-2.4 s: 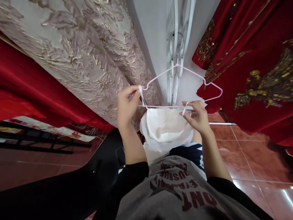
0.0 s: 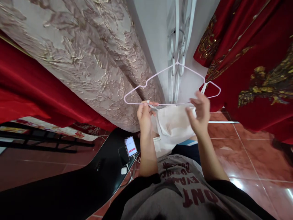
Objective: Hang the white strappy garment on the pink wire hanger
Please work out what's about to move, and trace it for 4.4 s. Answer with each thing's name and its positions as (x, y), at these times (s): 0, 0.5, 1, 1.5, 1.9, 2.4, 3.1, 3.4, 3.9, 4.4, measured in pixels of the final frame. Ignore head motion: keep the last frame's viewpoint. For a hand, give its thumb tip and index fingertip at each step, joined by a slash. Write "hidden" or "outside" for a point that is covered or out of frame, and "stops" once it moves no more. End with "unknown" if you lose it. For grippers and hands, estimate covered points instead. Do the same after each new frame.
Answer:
white strappy garment: (173, 126) (173, 126) (180, 127) (170, 129) (163, 130) (169, 129) (171, 128) (175, 124) (173, 127) (173, 126)
left hand: (146, 101)/(151, 104) (146, 100)/(149, 105) (147, 100)/(149, 106) (147, 105)/(147, 102) (126, 102)/(123, 98) (147, 88)/(147, 90) (136, 97)/(139, 98) (134, 95)/(138, 101) (136, 94)/(139, 101) (146, 100)/(146, 100)
right hand: (189, 107)/(195, 94) (210, 84)/(210, 81) (231, 104)/(239, 95) (188, 103)/(188, 95) (187, 106)/(188, 96) (187, 106)/(189, 96) (189, 106)/(191, 96) (213, 93)/(218, 83) (198, 90)/(203, 83) (178, 108)/(174, 103)

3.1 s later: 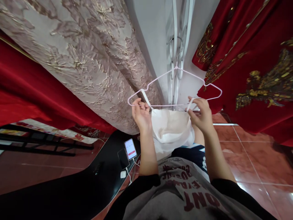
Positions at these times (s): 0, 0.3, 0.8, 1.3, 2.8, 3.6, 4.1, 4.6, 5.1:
white strappy garment: (171, 131) (175, 127) (173, 129) (173, 128) (171, 129) (174, 130) (164, 130) (170, 129) (176, 129)
left hand: (137, 100)/(139, 101) (134, 98)/(138, 104) (137, 98)/(139, 104) (146, 103)/(146, 103) (149, 101)/(152, 106) (157, 105)/(159, 107) (135, 102)/(131, 100) (139, 94)/(142, 99) (145, 102)/(149, 106)
right hand: (188, 109)/(190, 99) (211, 96)/(216, 86) (197, 93)/(201, 86) (178, 110)/(174, 106) (194, 100)/(192, 100) (181, 111)/(180, 103) (181, 111)/(180, 104) (181, 113)/(179, 105) (213, 104)/(217, 100)

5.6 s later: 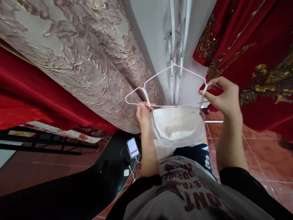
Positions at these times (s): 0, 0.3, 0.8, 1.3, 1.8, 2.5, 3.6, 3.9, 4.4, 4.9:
white strappy garment: (176, 128) (174, 129) (171, 130) (173, 129) (173, 128) (179, 129) (170, 131) (172, 130) (180, 126) (174, 127)
left hand: (143, 102)/(147, 106) (146, 102)/(150, 106) (126, 102)/(132, 96) (148, 102)/(152, 107) (146, 100)/(150, 107) (147, 100)/(152, 108) (144, 90)/(146, 98) (143, 99)/(140, 98) (147, 101)/(144, 103) (153, 103)/(150, 104)
right hand: (201, 91)/(205, 87) (183, 108)/(177, 103) (180, 109)/(176, 106) (190, 107)/(189, 99) (200, 98)/(198, 93) (210, 107)/(217, 97) (184, 110)/(181, 106) (181, 111)/(178, 107) (212, 93)/(219, 83) (188, 102)/(184, 95)

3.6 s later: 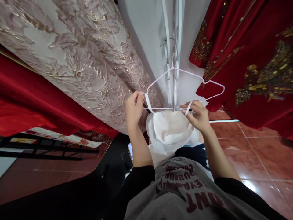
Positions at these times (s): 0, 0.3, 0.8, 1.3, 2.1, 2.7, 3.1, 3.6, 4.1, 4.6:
white strappy garment: (169, 131) (171, 130) (179, 126) (173, 128) (164, 131) (173, 129) (173, 128) (176, 127) (172, 131) (166, 131)
left hand: (142, 93)/(144, 100) (141, 101)/(139, 101) (146, 103)/(143, 106) (152, 104)/(148, 106) (138, 105)/(140, 105) (145, 104)/(150, 111) (145, 105)/(150, 111) (144, 105)/(148, 112) (152, 106)/(152, 107) (141, 102)/(141, 97)
right hand: (182, 111)/(178, 107) (179, 111)/(176, 108) (208, 93)/(214, 83) (185, 103)/(181, 96) (174, 115)/(169, 109) (193, 106)/(192, 106) (195, 105)/(193, 110) (212, 92)/(231, 77) (180, 108)/(176, 106) (180, 110)/(177, 108)

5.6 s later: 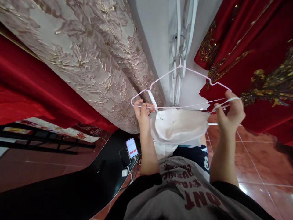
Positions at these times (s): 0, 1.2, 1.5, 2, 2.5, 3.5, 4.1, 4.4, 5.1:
white strappy garment: (179, 129) (178, 129) (178, 129) (176, 127) (174, 130) (175, 128) (175, 127) (182, 127) (168, 129)
left hand: (145, 101)/(142, 102) (145, 101)/(141, 103) (146, 102)/(142, 103) (157, 108)/(156, 107) (122, 103)/(133, 98) (148, 102)/(152, 107) (148, 102)/(153, 108) (149, 102)/(154, 108) (136, 107)/(136, 104)
right hand: (213, 104)/(220, 93) (202, 91)/(206, 82) (196, 106)/(190, 106) (181, 111)/(179, 105) (184, 111)/(179, 107) (204, 97)/(202, 95) (216, 86)/(225, 76) (238, 97)/(243, 90) (187, 107)/(186, 101)

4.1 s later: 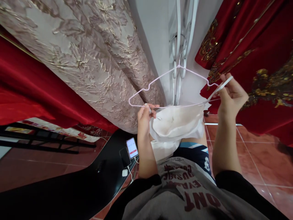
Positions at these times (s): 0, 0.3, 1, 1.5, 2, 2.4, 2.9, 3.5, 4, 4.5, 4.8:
white strappy garment: (175, 127) (182, 127) (168, 130) (166, 132) (173, 132) (174, 129) (178, 127) (176, 128) (174, 130) (168, 130) (175, 128)
left hand: (148, 102)/(153, 108) (149, 102)/(154, 108) (135, 107)/(136, 104) (131, 107)/(128, 103) (151, 95)/(151, 97) (151, 101)/(152, 103) (154, 100)/(151, 103) (158, 105)/(154, 104) (126, 102)/(137, 96) (144, 103)/(146, 104) (151, 103)/(152, 108)
right hand: (217, 85)/(227, 76) (240, 97)/(246, 90) (188, 108)/(187, 101) (186, 109)/(186, 100) (186, 109)/(186, 103) (187, 109)/(190, 99) (205, 90)/(211, 86) (183, 107)/(180, 105) (184, 108)/(179, 106) (181, 111)/(177, 105) (204, 99)/(202, 95)

